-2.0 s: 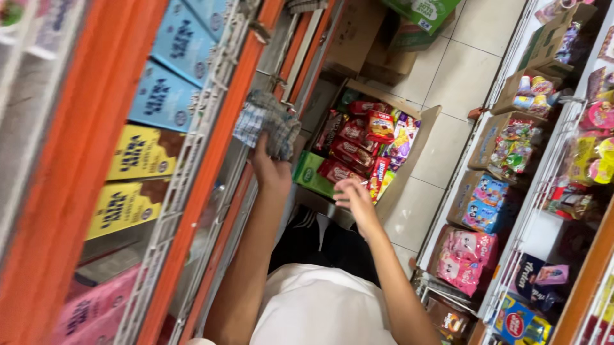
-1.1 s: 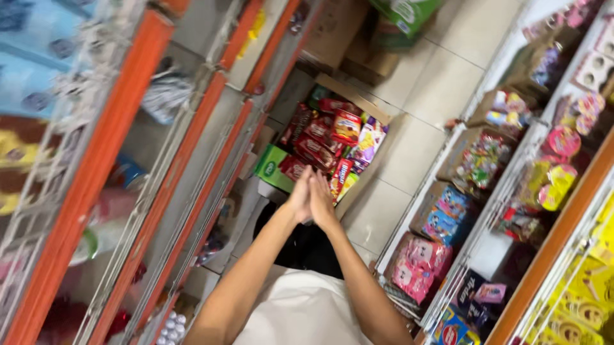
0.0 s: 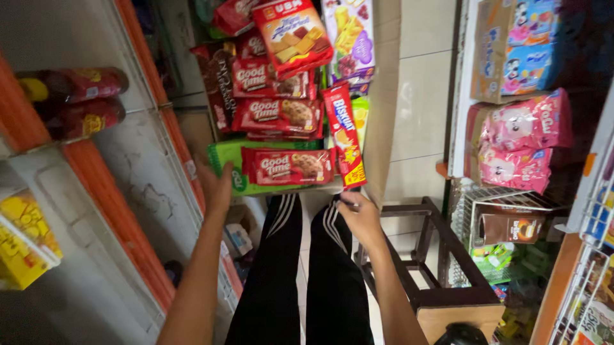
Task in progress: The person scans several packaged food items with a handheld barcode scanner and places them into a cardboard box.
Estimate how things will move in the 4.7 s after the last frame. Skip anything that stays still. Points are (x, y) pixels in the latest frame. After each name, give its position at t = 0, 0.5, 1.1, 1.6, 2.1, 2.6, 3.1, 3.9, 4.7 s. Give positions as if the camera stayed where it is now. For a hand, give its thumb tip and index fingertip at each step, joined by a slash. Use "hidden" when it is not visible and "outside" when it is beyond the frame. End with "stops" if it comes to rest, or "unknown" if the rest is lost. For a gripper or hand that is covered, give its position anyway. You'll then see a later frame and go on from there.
cardboard box of snacks: (288, 96) (286, 116) (302, 111) (334, 154) (346, 205) (348, 206) (348, 179) (307, 182) (307, 182)
black handheld barcode scanner: (462, 335) (462, 335) (462, 335) (462, 335) (462, 335) (462, 335) (462, 335) (407, 334) outside
left hand: (230, 163)/(197, 153) (237, 196)/(237, 192) (229, 200)/(218, 187) (228, 193)/(211, 172) (259, 175)/(257, 163) (299, 163)/(299, 144) (322, 119)/(310, 95) (390, 276)/(402, 265) (457, 228)/(453, 223)
right hand: (345, 201)/(348, 192) (384, 124)/(386, 123) (398, 137)/(404, 141) (405, 222)/(400, 218) (372, 300)/(365, 296) (354, 309)/(346, 300) (365, 247)/(367, 243) (365, 314)/(386, 335) outside

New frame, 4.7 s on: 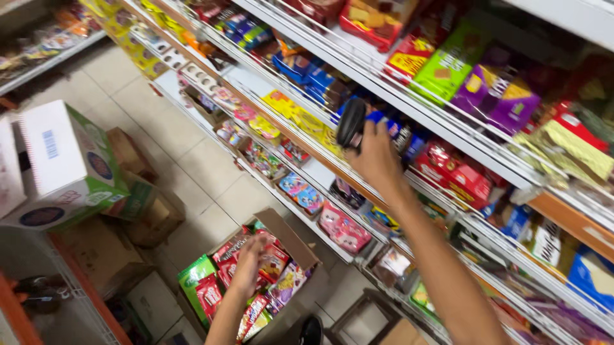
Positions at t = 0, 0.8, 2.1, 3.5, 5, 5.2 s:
cardboard box of snacks: (248, 280) (248, 280) (238, 215) (228, 208) (208, 210) (220, 214)
left hand: (262, 241)/(269, 235) (143, 278)/(149, 284) (157, 232)/(149, 235) (133, 215)/(128, 216) (143, 194)/(136, 193) (151, 191)/(145, 189)
right hand: (350, 151)/(367, 127) (262, 207)/(266, 193) (277, 155)/(282, 142) (286, 169)/(290, 155) (291, 190)/(292, 184) (299, 196)/(300, 191)

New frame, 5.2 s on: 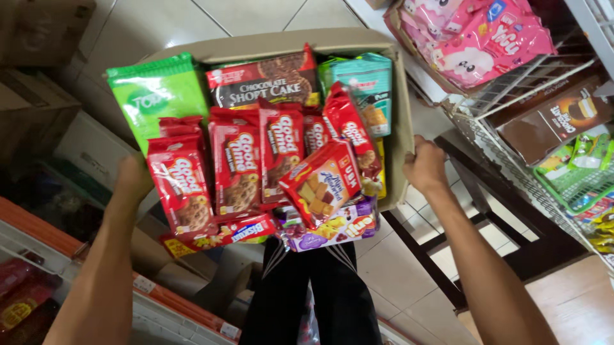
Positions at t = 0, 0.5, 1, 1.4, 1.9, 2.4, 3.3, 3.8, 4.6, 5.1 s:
cardboard box of snacks: (264, 144) (278, 148) (287, 160) (322, 146) (328, 148) (321, 157) (291, 149) (297, 139) (264, 145) (354, 160)
left hand: (166, 163)/(155, 159) (179, 139)/(174, 135) (188, 145)/(183, 141) (222, 94)/(222, 88) (238, 81)/(235, 77) (231, 97)/(217, 92) (206, 101)/(189, 106) (207, 92)/(193, 90) (193, 74)/(191, 69) (256, 72)/(254, 68)
right hand: (410, 154)/(410, 145) (405, 178)/(412, 167) (400, 203)/(417, 182) (412, 226)/(421, 214) (397, 245)/(413, 234) (400, 233)/(410, 229) (372, 216)/(381, 220) (373, 215)/(385, 221) (365, 246)/(375, 253) (466, 315)/(463, 309)

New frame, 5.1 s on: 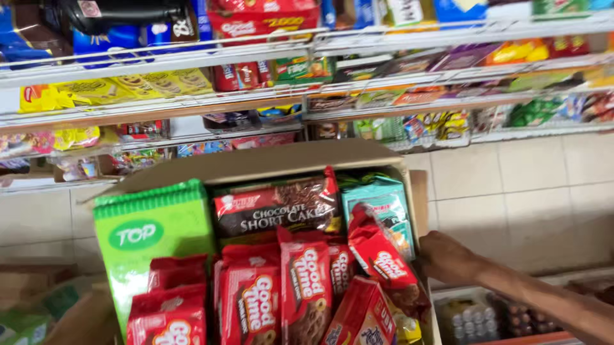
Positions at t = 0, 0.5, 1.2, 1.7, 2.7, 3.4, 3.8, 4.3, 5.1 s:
cardboard box of snacks: (264, 259) (373, 237) (391, 212) (365, 211) (377, 206) (374, 201) (375, 196) (358, 189) (358, 189)
left hand: (181, 275)/(180, 273) (255, 243)/(252, 244) (288, 210)/(280, 215) (269, 223)/(264, 224) (288, 209)/(278, 214) (282, 211)/(273, 222) (288, 208)/(274, 207) (243, 235)/(238, 219) (390, 326)/(399, 322)
right hand: (421, 264)/(419, 261) (509, 236)/(503, 236) (502, 215)/(501, 210) (492, 210)/(489, 202) (491, 188)/(492, 187) (486, 188)/(489, 181) (499, 183)/(499, 178) (509, 229)/(508, 226) (414, 324)/(418, 324)

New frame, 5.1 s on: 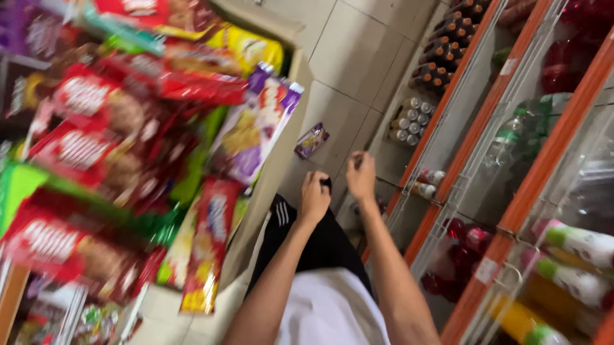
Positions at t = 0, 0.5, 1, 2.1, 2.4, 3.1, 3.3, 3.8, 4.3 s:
purple and white snack packet: (311, 141) (311, 141) (325, 137) (323, 179) (254, 198) (245, 293) (239, 333) (188, 298) (198, 290)
left hand: (324, 186)/(325, 176) (339, 149)/(331, 131) (342, 139)/(337, 115) (326, 321)/(297, 289) outside/(191, 338) outside outside outside outside
right hand: (351, 159)/(355, 155) (357, 153)/(368, 133) (358, 146)/(370, 134) (347, 279)/(331, 243) (249, 275)/(241, 248) outside outside outside outside

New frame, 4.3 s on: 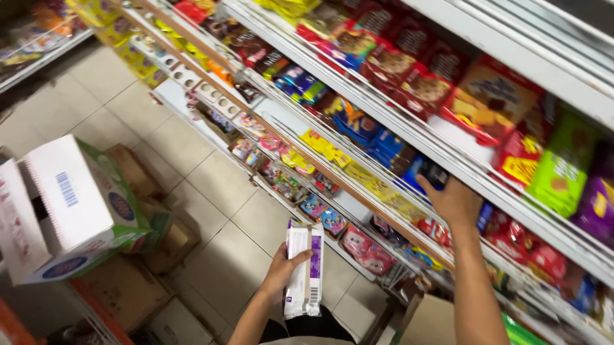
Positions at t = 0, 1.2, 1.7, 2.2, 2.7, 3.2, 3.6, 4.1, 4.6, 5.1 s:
black handheld barcode scanner: (434, 175) (219, 287) (164, 310) (211, 253) (326, 233) outside (428, 261) (410, 152) hidden hidden
purple and white snack packet: (303, 268) outside outside outside (226, 240) (334, 268) (392, 237) (390, 154) (394, 153) (441, 172)
grey checkered cloth: hidden hidden hidden outside (204, 212) hidden hidden hidden (411, 190) (435, 238)
left hand: (310, 252)/(302, 243) outside outside outside (236, 231)/(233, 219) (345, 266)/(348, 252) (400, 232)/(398, 221) (397, 149)/(397, 152) (396, 143)/(403, 149) (463, 169)/(458, 185)
right hand: (418, 176)/(452, 154) (196, 332)/(201, 323) outside (204, 279)/(200, 280) (311, 247)/(309, 242) (397, 338)/(419, 332) (418, 262)/(429, 258) (425, 145)/(439, 137) (444, 166)/(443, 163) (460, 221)/(455, 216)

